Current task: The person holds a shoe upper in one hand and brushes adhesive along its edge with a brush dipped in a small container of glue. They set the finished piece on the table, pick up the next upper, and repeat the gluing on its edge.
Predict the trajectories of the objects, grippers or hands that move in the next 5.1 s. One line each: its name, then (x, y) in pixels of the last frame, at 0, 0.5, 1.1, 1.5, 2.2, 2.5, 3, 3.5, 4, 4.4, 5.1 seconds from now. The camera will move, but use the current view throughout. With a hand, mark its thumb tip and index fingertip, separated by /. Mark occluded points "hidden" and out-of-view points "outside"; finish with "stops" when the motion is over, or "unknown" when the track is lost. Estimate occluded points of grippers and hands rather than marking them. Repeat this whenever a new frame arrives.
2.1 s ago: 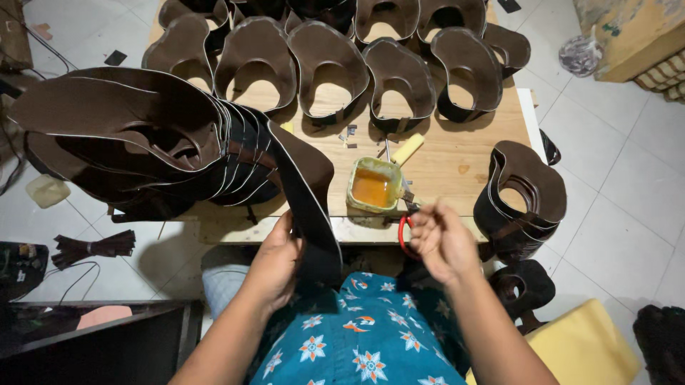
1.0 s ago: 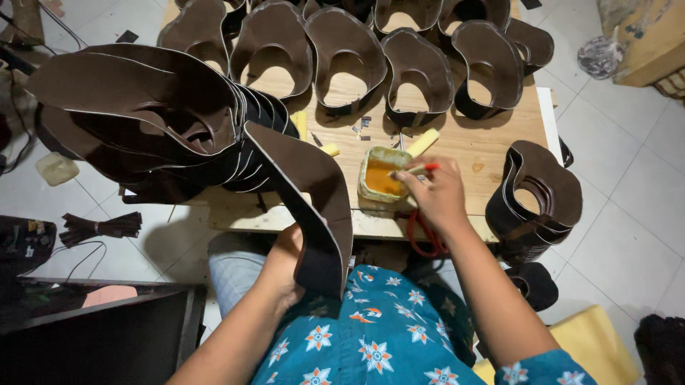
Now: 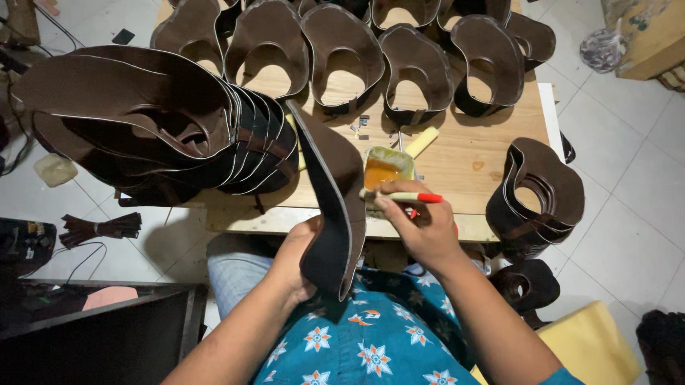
black shoe upper with brown lining: (334, 203) (332, 206) (325, 214) (340, 221) (326, 221) (302, 220) (311, 222) (300, 228) (323, 246) (300, 248) (325, 279)
glue brush with red-tipped handle: (401, 197) (394, 217) (408, 209) (400, 213) (402, 168) (424, 188) (399, 201) (401, 221) (394, 219) (410, 222) (396, 232)
left hand: (337, 221)/(346, 223) (339, 226)/(347, 224) (336, 220)/(337, 217) (335, 219)/(347, 222) (323, 223)/(328, 226) (329, 220)/(330, 207) (341, 225)/(347, 213) (340, 213)/(346, 206) (345, 217)/(345, 195) (350, 243)/(338, 200) (341, 210)/(339, 191)
right hand: (383, 207)/(386, 192) (371, 222)/(376, 214) (387, 220)/(388, 210) (376, 225)/(379, 215) (391, 173)/(397, 162) (410, 192)/(408, 191) (379, 208)/(384, 196) (384, 229)/(386, 215) (378, 228)/(378, 217) (393, 229)/(395, 214) (379, 243)/(378, 238)

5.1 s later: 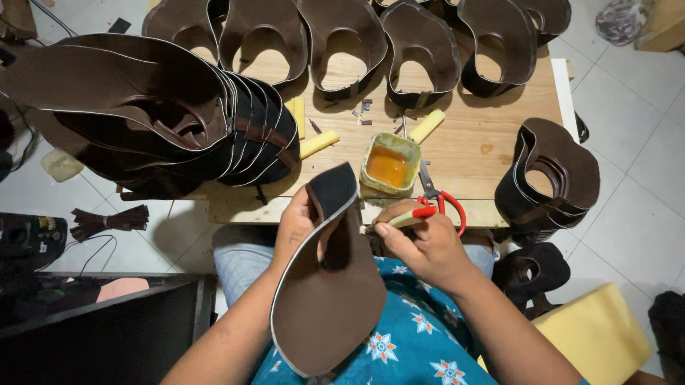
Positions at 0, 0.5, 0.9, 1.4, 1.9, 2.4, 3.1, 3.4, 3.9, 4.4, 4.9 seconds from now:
black shoe upper with brown lining: (330, 269) (322, 270) (332, 268) (333, 273) (334, 259) (336, 261) (337, 262) (356, 245) (331, 255) (315, 281) (335, 230)
glue brush with red-tipped handle: (401, 220) (410, 217) (408, 223) (403, 164) (421, 189) (406, 199) (397, 199) (417, 181) (419, 199) (405, 163) (435, 177)
left hand: (344, 199)/(341, 179) (329, 207)/(334, 191) (330, 211)/(324, 182) (319, 223)/(328, 207) (330, 210)/(335, 205) (310, 199)/(325, 194) (329, 205)/(334, 195) (341, 197)/(337, 178) (331, 201)/(337, 195) (344, 254)/(352, 216) (351, 217)/(351, 203)
right hand: (383, 232)/(382, 226) (391, 226)/(390, 213) (386, 233)/(385, 224) (392, 169)/(404, 149) (404, 197)/(399, 191) (390, 207)/(388, 201) (380, 211)/(378, 207) (397, 192)/(396, 183) (396, 211)/(395, 207) (395, 166)/(402, 157) (418, 182)/(414, 173)

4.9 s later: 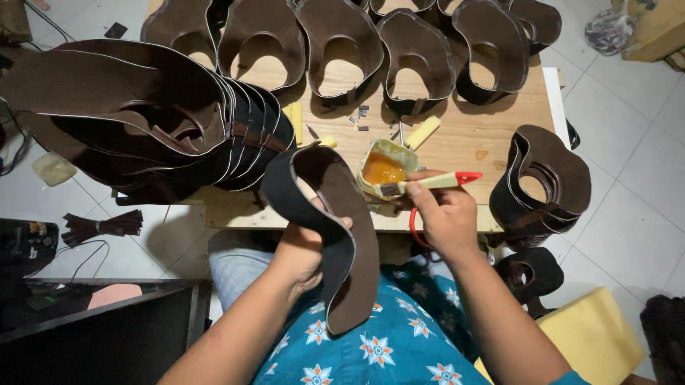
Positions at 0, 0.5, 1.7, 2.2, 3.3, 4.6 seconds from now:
black shoe upper with brown lining: (332, 235) (344, 230) (324, 233) (326, 235) (305, 271) (319, 275)
glue brush with red-tipped handle: (430, 183) (419, 193) (423, 197) (421, 206) (439, 189) (426, 195)
left hand: (347, 222)/(347, 208) (356, 215)/(358, 200) (350, 213)/(357, 205) (352, 211)/(359, 200) (349, 220)/(348, 198) (347, 228)/(357, 236)
right hand: (414, 187)/(410, 178) (400, 200)/(402, 189) (409, 202)/(405, 191) (403, 211)/(398, 206) (423, 190)/(420, 181) (410, 203)/(406, 195)

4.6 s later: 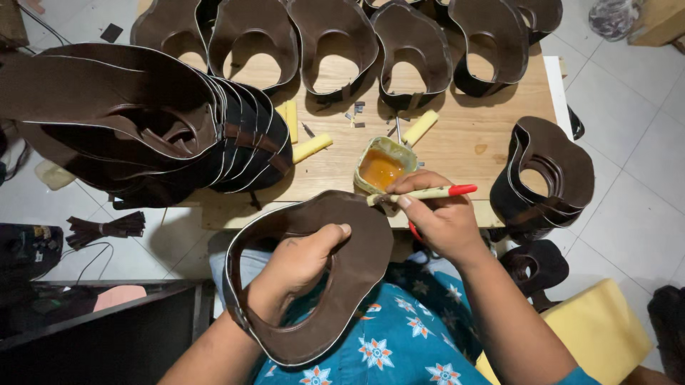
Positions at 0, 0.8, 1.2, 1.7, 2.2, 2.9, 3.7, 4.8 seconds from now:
black shoe upper with brown lining: (316, 276) (298, 270) (312, 267) (313, 261) (320, 263) (325, 255) (326, 256) (320, 255)
glue brush with red-tipped handle: (423, 194) (426, 194) (413, 164) (432, 174) (434, 183) (431, 183) (436, 198) (426, 197)
left hand: (343, 229)/(354, 235) (338, 229)/(354, 233) (332, 207)/(330, 176) (335, 212)/(349, 206) (348, 217)/(363, 210) (348, 204)/(357, 188) (352, 234)/(359, 214) (352, 243)/(355, 241)
right hand: (406, 203)/(403, 194) (411, 202)/(407, 193) (399, 171)/(411, 156) (416, 181)/(415, 178) (414, 187)/(410, 177) (412, 190)/(406, 188) (416, 201)/(414, 191) (411, 200)/(412, 189)

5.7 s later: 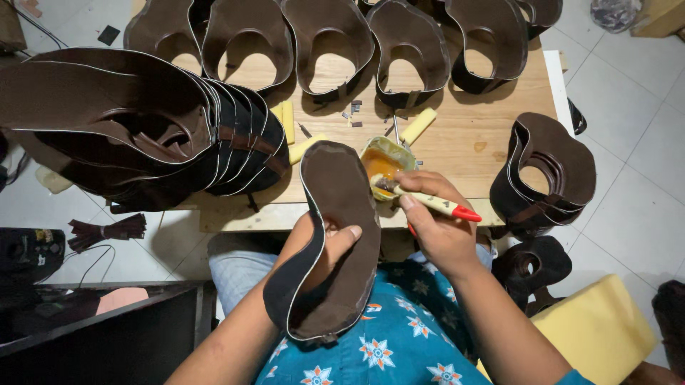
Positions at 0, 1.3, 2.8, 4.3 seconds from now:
black shoe upper with brown lining: (327, 246) (318, 231) (330, 228) (296, 224)
glue brush with red-tipped handle: (428, 200) (419, 241) (414, 233) (424, 222)
left hand: (356, 234)/(363, 225) (339, 206)/(348, 208) (344, 216)/(337, 204) (330, 210)/(334, 208)
right hand: (407, 203)/(404, 186) (396, 244)/(395, 231) (395, 237)/(394, 219) (405, 225)/(407, 205)

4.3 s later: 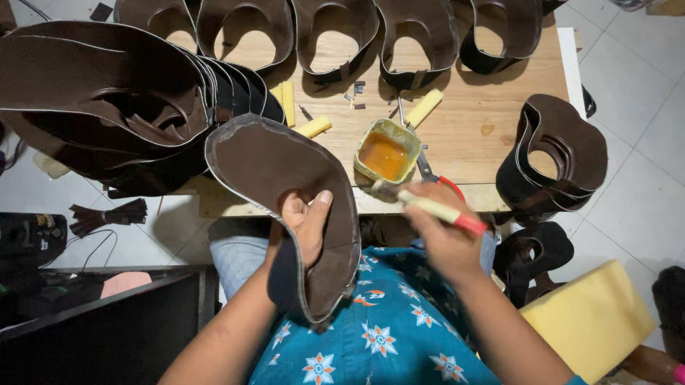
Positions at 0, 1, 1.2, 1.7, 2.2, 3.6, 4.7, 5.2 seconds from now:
black shoe upper with brown lining: (298, 209) (340, 179) (323, 171) (347, 154) (420, 123) outside hidden outside
glue brush with red-tipped handle: (430, 207) (434, 169) stops
left hand: (332, 195)/(337, 193) (337, 187)/(335, 172) (349, 177)/(351, 169) (338, 152)/(333, 152) (342, 163)/(339, 144) (332, 161)/(327, 153) (333, 171)/(330, 159) (339, 178)/(330, 159)
right hand: (410, 211)/(412, 190) (393, 257)/(381, 186) (395, 215)/(397, 175) (419, 241)/(398, 156) (464, 179)/(427, 153) outside (515, 187)/(530, 179) (514, 161)/(532, 146)

